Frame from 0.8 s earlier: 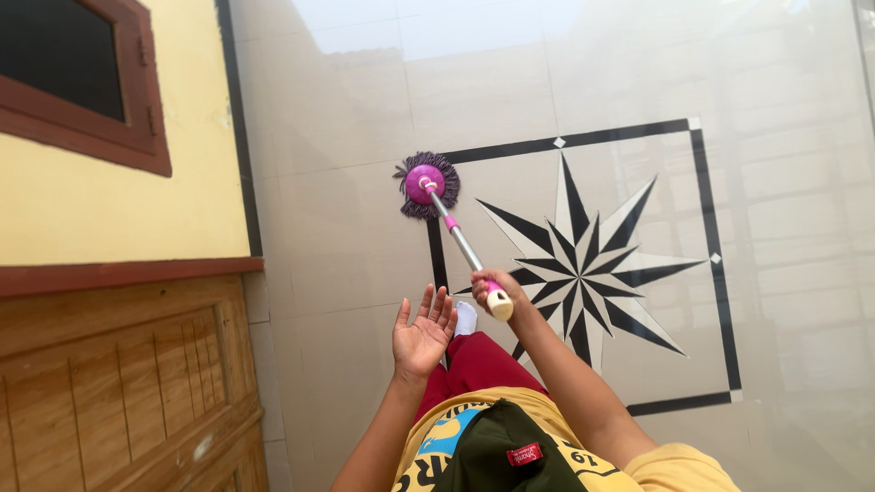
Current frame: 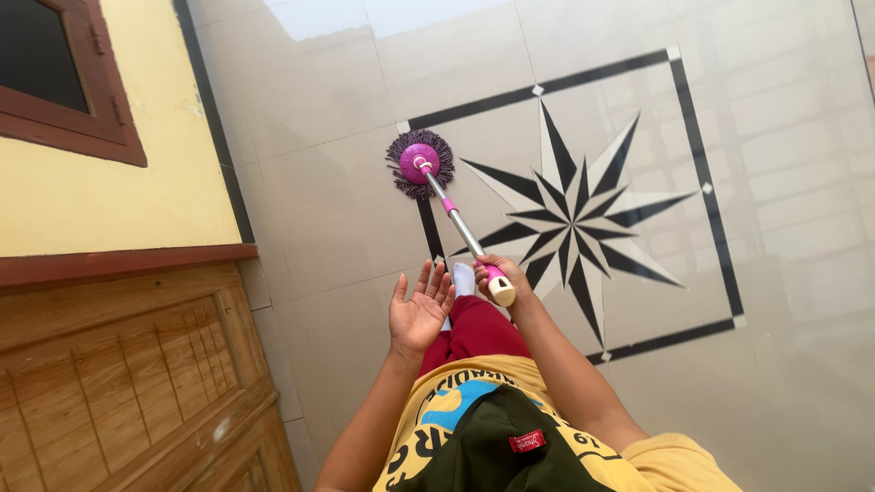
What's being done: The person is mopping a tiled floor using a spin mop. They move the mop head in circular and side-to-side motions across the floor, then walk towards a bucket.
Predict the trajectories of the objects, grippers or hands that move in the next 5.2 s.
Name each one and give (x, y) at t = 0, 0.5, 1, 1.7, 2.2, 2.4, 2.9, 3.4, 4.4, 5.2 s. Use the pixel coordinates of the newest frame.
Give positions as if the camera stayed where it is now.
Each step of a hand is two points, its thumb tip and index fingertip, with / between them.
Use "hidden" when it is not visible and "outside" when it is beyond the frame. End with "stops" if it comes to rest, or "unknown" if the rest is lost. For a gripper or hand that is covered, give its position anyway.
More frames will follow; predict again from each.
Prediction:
pink spin mop with metal handle: (453, 212) (491, 268) (508, 291) (533, 267) (604, 266) (657, 278) (784, 319) outside outside outside
left hand: (403, 275)/(428, 263) (414, 309)/(440, 304) (425, 314)/(450, 313) (447, 290)/(474, 288) (528, 265)/(557, 267) (568, 254)/(600, 259) (685, 269)/(717, 283) (785, 246)/(812, 266) outside outside
right hand: (480, 256)/(479, 264) (518, 314)/(511, 319) (568, 336)/(533, 297) (546, 277)/(556, 272) (618, 271)/(626, 269) (669, 283)/(679, 280) (786, 321)/(795, 322) outside outside outside

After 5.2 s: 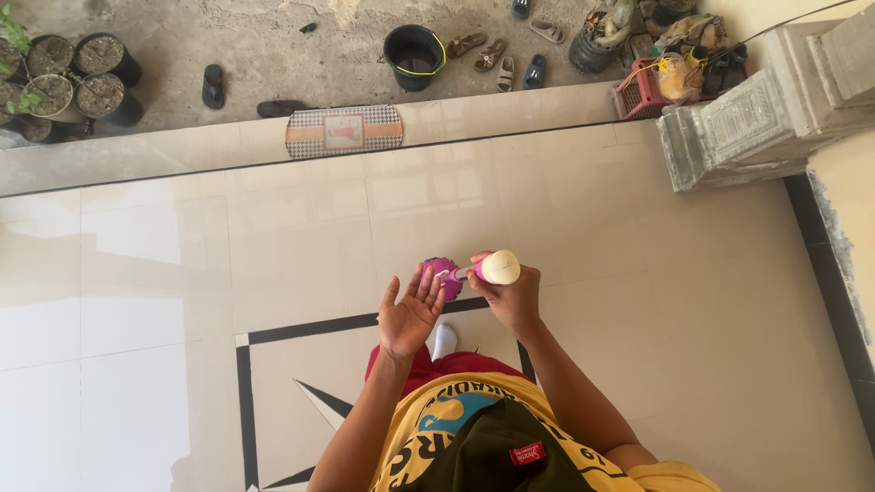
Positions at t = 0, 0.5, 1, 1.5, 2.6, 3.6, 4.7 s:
pink spin mop with metal handle: (462, 275) (477, 163) (457, 53) outside outside outside outside
left hand: (395, 279)/(420, 265) (402, 193)/(427, 185) (385, 81)/(410, 77) (387, 21)/(411, 14) outside outside outside
right hand: (468, 272)/(476, 261) (485, 151)/(493, 145) (468, 44)/(476, 42) outside outside outside outside

